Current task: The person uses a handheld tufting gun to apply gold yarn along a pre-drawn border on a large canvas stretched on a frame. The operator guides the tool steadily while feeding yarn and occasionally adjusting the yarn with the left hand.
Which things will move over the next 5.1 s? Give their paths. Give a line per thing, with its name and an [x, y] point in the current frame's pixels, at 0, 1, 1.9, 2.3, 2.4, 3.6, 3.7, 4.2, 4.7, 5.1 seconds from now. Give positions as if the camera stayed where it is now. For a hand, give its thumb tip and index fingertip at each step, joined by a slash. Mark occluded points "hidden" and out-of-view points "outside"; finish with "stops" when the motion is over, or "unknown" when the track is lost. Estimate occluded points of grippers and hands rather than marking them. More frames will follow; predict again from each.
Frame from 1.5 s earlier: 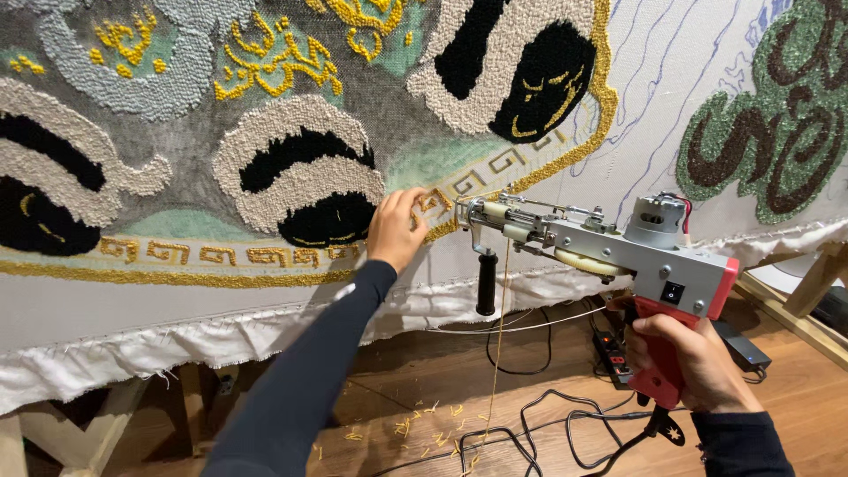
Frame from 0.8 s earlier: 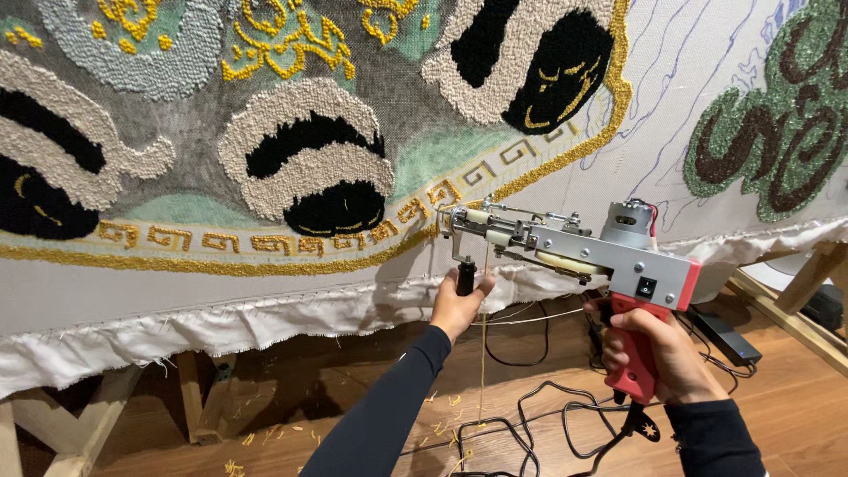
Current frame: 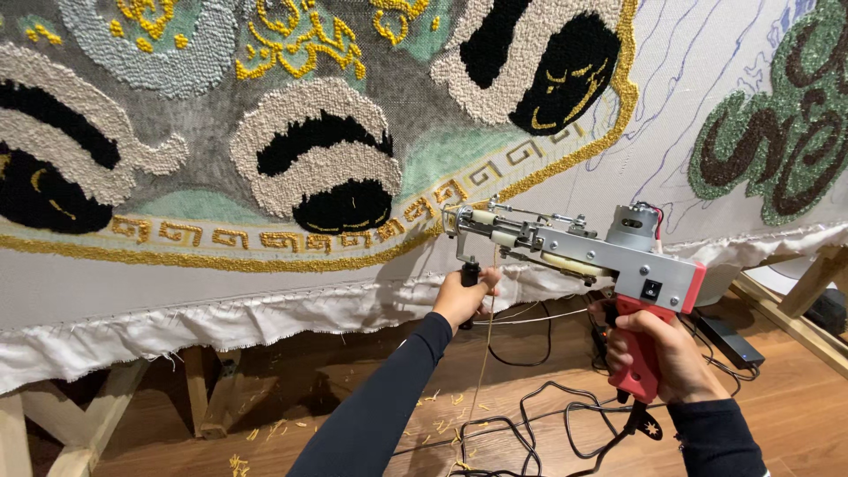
red and silver tufting gun: [608, 262] [592, 252] [540, 252] [540, 255] [542, 257] [559, 255] [560, 255] [565, 255] [621, 243] [654, 245]
left hand: [492, 280]/[493, 283] [486, 272]/[480, 281] [428, 246]/[416, 245] [420, 245]/[414, 236] [420, 247]/[413, 237] [437, 246]/[427, 237] [437, 247]/[428, 239] [439, 245]/[432, 241] [504, 259]/[488, 246] [530, 258]/[536, 256]
right hand: [624, 319]/[618, 316] [601, 306]/[589, 310] [526, 305]/[509, 299] [523, 306]/[511, 308] [525, 308]/[510, 307] [542, 305]/[530, 306] [542, 305]/[530, 308] [547, 306]/[533, 309] [640, 307]/[602, 301] [679, 318]/[635, 308]

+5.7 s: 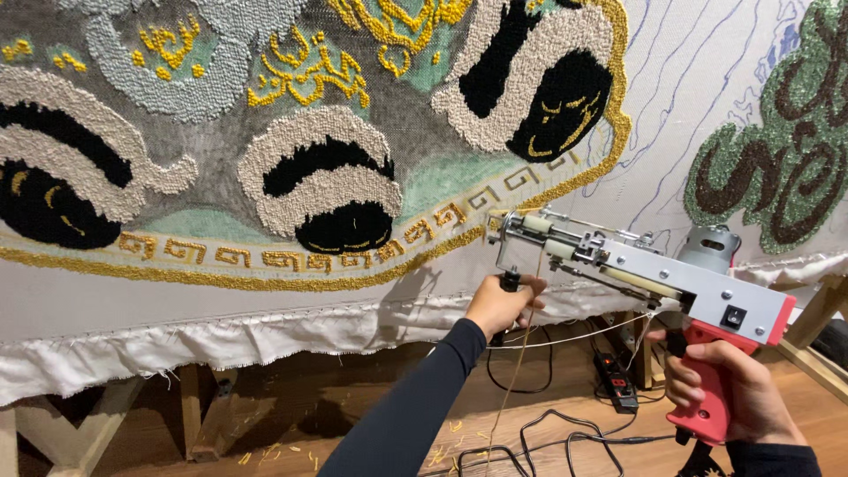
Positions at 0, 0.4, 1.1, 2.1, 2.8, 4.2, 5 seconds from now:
red and silver tufting gun: [665, 276] [658, 281] [634, 270] [634, 282] [655, 298] [629, 283] [621, 283]
left hand: [537, 287]/[540, 289] [537, 279]/[533, 298] [540, 296]/[537, 318] [528, 303]/[523, 314] [537, 302]/[533, 308] [519, 284]/[508, 283] [516, 283]/[505, 279]
right hand: [695, 348]/[661, 338] [674, 323]/[670, 327] [663, 297]/[648, 317] [667, 305]/[654, 327] [683, 329]/[668, 342] [648, 325]/[655, 317] [639, 329]/[647, 311]

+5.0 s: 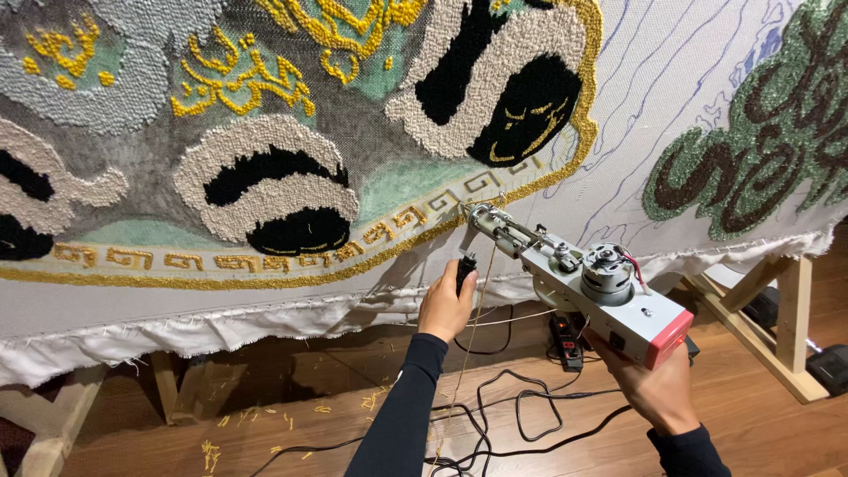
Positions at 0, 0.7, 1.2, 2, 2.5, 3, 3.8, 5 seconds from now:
red and silver tufting gun: [580, 284] [549, 274] [529, 265] [523, 260] [523, 257] [521, 257] [533, 257] [600, 271]
left hand: [473, 274]/[464, 266] [459, 263]/[448, 249] [443, 250]/[431, 239] [431, 240]/[423, 232] [429, 237]/[419, 226] [428, 237]/[417, 226] [449, 248]/[430, 235] [494, 277]/[501, 277]
right hand: [590, 341]/[602, 318] [578, 333]/[586, 307] [559, 324]/[567, 306] [552, 320]/[563, 314] [550, 319]/[560, 310] [552, 318]/[556, 300] [550, 320]/[556, 305] [625, 345]/[615, 336]

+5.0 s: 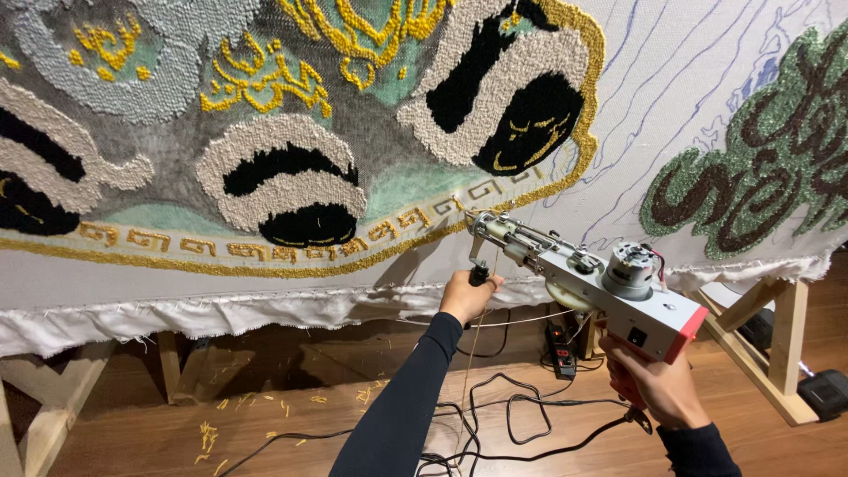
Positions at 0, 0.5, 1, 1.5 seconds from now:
red and silver tufting gun: [596, 281] [591, 273] [569, 266] [533, 261]
left hand: [494, 281]/[501, 281] [491, 278]/[490, 282] [490, 267]/[476, 272] [449, 252]/[438, 246]
right hand: [615, 352]/[607, 344] [601, 336]/[597, 334] [575, 321]/[586, 318] [548, 323]/[558, 304]

